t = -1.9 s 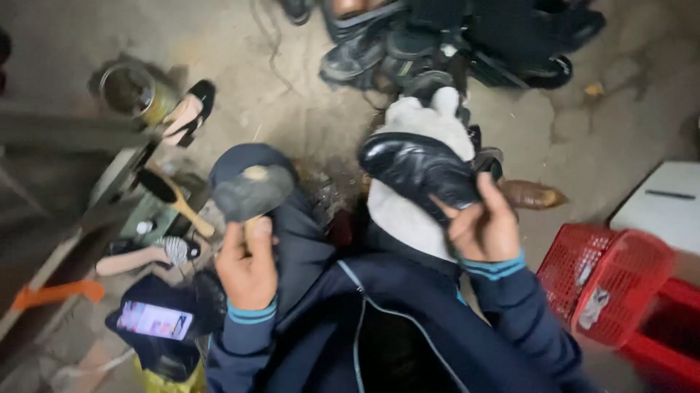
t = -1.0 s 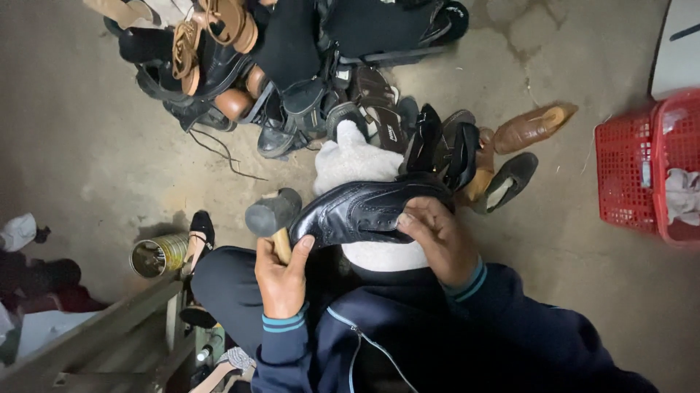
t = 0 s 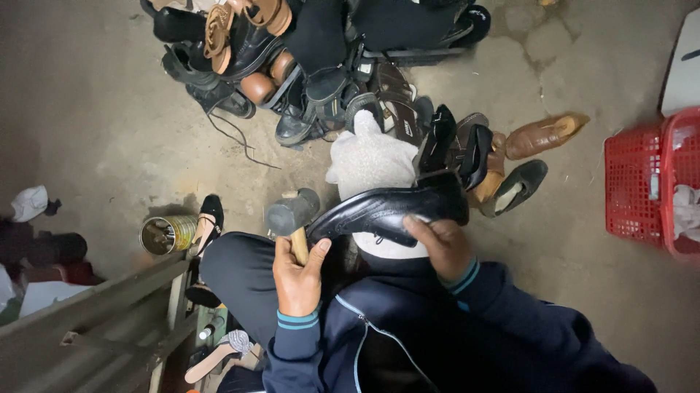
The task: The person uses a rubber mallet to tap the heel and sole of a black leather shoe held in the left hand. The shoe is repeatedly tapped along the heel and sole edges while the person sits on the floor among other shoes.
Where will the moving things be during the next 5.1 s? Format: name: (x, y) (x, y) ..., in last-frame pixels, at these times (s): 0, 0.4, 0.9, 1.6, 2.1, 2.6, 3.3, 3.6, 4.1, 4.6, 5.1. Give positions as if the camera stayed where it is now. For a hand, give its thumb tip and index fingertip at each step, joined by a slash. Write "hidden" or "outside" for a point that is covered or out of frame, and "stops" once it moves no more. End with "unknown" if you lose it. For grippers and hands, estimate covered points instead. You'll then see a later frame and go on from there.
rubber mallet with wooden handle: (292, 217) (284, 215) (303, 224) (346, 218) (321, 218) (354, 212) (337, 202) (328, 190) (319, 145) (349, 182) (354, 209)
black leather brogue shoe: (388, 212) (381, 214) (390, 214) (393, 205) (388, 209) (407, 210) (404, 213) (404, 212) stops
left hand: (321, 247)/(301, 236) (315, 239)/(300, 242) (311, 249)/(313, 235) (344, 240)/(345, 249) (322, 246)/(326, 249) (350, 233)/(349, 216) (337, 224)/(342, 218) (333, 217)/(328, 241) (317, 176)/(329, 178) (345, 207)/(348, 222) (350, 234)/(353, 240)
right hand: (404, 216)/(400, 231) (398, 212)/(404, 241) (378, 234)/(373, 220) (370, 226)/(363, 211) (391, 190)/(384, 181) (400, 191)/(384, 170) (407, 211)/(401, 191) (402, 210)/(395, 185) (402, 214)/(395, 187) (410, 225)/(410, 184) (400, 231)/(396, 174)

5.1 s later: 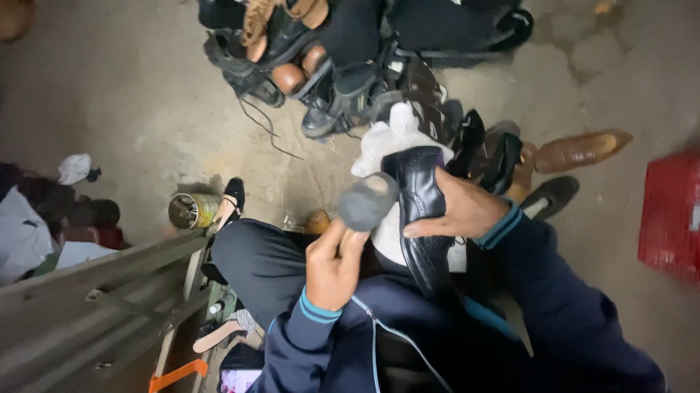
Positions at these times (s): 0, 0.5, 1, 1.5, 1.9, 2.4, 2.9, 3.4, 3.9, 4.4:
rubber mallet with wooden handle: (366, 205) (373, 215) (373, 220) (364, 212) (354, 210) (357, 213) (367, 219) (357, 212) stops
black leather brogue shoe: (423, 216) (427, 218) (420, 214) (420, 185) (441, 148) (458, 147) (464, 149) (463, 153) stops
left hand: (359, 229)/(362, 236) (364, 239)/(369, 240) (367, 245)/(369, 245) (360, 234)/(361, 243) (352, 231)/(355, 225) (354, 237)/(355, 222) (360, 244)/(361, 230) (351, 237)/(356, 224) (359, 241)/(360, 230) (358, 235)/(358, 219)
right hand: (411, 233)/(414, 175) (444, 172)/(428, 164) (415, 175)/(408, 168) (427, 140)/(428, 137) (472, 114)/(468, 111) (496, 116)/(496, 108) (490, 120)/(497, 111) (499, 122)/(501, 118) (510, 126)/(510, 121) (503, 124)/(506, 119)

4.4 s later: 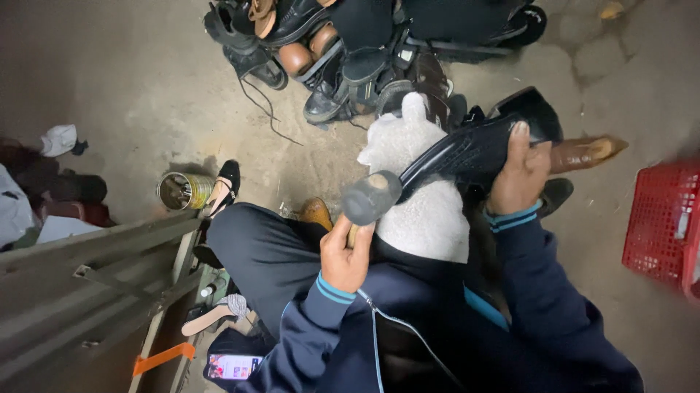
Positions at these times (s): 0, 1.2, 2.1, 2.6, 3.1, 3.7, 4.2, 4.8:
rubber mallet with wooden handle: (370, 201) (378, 214) (382, 215) (387, 212) (396, 210) (408, 221) (390, 212) (385, 206)
black leather brogue shoe: (476, 150) (466, 153) (432, 170) (434, 174) (437, 183) (432, 188) (427, 209) (428, 212)
left hand: (365, 223)/(366, 207) (370, 235)/(371, 218) (373, 232)/(377, 230) (375, 234)/(378, 215) (384, 233)/(387, 220) (398, 239)/(401, 220) (380, 230)/(384, 215) (372, 227)/(379, 220)
right hand: (519, 119)/(521, 114) (495, 132)/(505, 117) (440, 146)/(441, 138) (441, 145)/(440, 139) (443, 137)/(437, 135) (432, 146)/(420, 148) (426, 172)/(412, 168) (427, 170)/(414, 169)

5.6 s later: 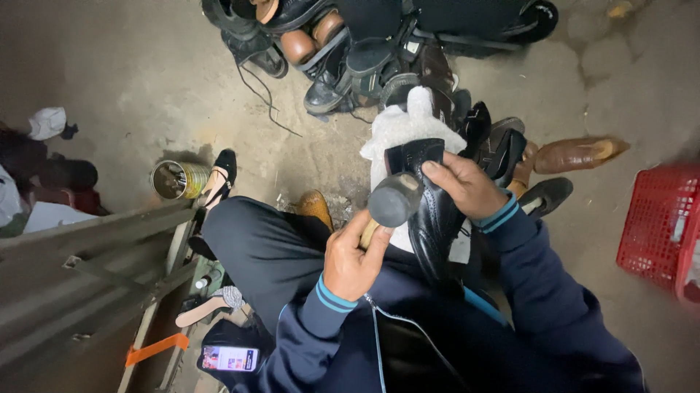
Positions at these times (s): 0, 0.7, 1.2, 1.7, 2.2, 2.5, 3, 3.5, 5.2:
rubber mallet with wooden handle: (393, 203) (384, 196) (380, 186) (381, 186) (375, 188) (375, 189) (347, 194) (386, 189) (441, 182)
black leather brogue shoe: (433, 212) (429, 208) (429, 208) (430, 210) (427, 209) (428, 209) (430, 209) (429, 212) (439, 148)
left hand: (383, 226)/(385, 212) (377, 218)/(378, 209) (373, 212)/(373, 213) (377, 208)/(374, 218) (372, 211)/(371, 209) (372, 212)/(371, 204) (352, 218)/(350, 223) (386, 212)/(379, 193) unknown
right hand: (429, 165)/(418, 170) (429, 163)/(412, 165) (419, 167)/(411, 169) (418, 170)/(413, 171) (414, 169)/(409, 166) (416, 168)/(410, 169) (430, 162)/(420, 168) (419, 181)/(408, 149) (450, 172)/(455, 131)

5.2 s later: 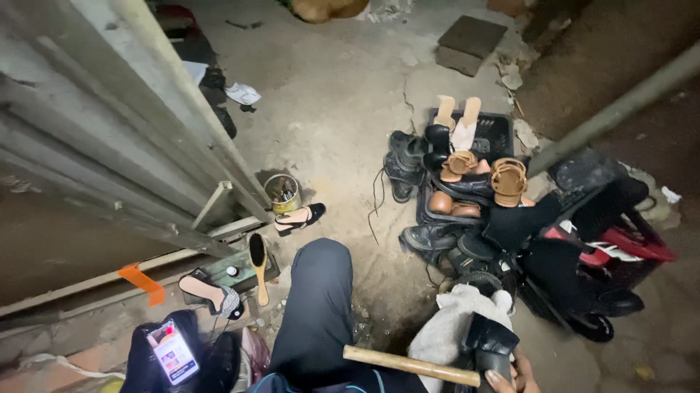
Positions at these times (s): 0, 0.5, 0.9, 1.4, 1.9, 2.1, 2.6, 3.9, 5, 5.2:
rubber mallet with wooden handle: (476, 371) (481, 376) (480, 377) (486, 381) (485, 325) (466, 313) (465, 319) (461, 315) (453, 349) (448, 346)
black leather brogue shoe: (492, 344) (495, 346) (493, 348) (488, 358) (474, 378) (468, 379) (472, 379) (483, 388) (511, 352) (498, 352)
right hand: (492, 370)/(511, 343) (493, 370)/(514, 349) (491, 376)/(513, 347) (510, 368)/(513, 343) (497, 349)/(492, 335) (495, 352)/(484, 344) (477, 347)/(476, 337) (463, 366)/(475, 364) (440, 380)/(449, 380) (432, 385)/(441, 383)

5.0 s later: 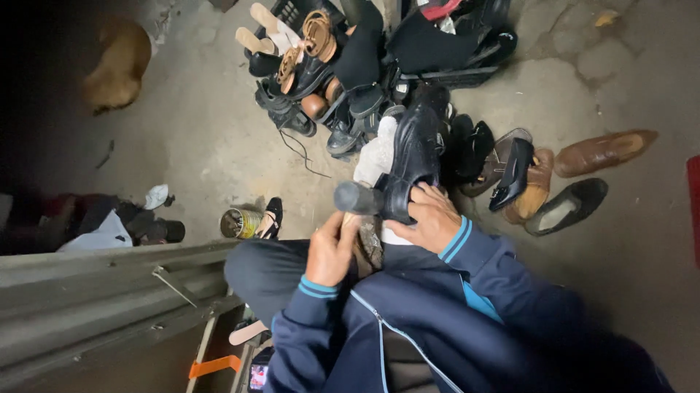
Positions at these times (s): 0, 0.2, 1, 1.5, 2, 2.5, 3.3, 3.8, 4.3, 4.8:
rubber mallet with wooden handle: (358, 201) (344, 205) (361, 206) (305, 189) (324, 182) (354, 176) (335, 171) (317, 174) (316, 165) (316, 163)
black leather brogue shoe: (417, 153) (417, 160) (423, 164) (376, 159) (359, 153) (383, 146) (379, 169) (383, 179) (398, 187) (405, 192)
left hand: (356, 221)/(355, 215) (354, 226)/(356, 221) (360, 224)/(353, 204) (310, 206)/(307, 193) (322, 196)/(319, 194) (348, 198)/(347, 183) (324, 195)/(330, 194) (320, 188)/(323, 186) (321, 185)/(325, 195) (317, 178)/(325, 192)
right hand: (391, 223)/(403, 216) (399, 230)/(407, 222) (421, 207)/(428, 209) (384, 199)/(383, 190) (345, 177)/(354, 157) (362, 172)/(376, 158) (377, 196)/(378, 178) (385, 207)/(394, 198) (412, 210)/(428, 212) (430, 224)/(435, 219)

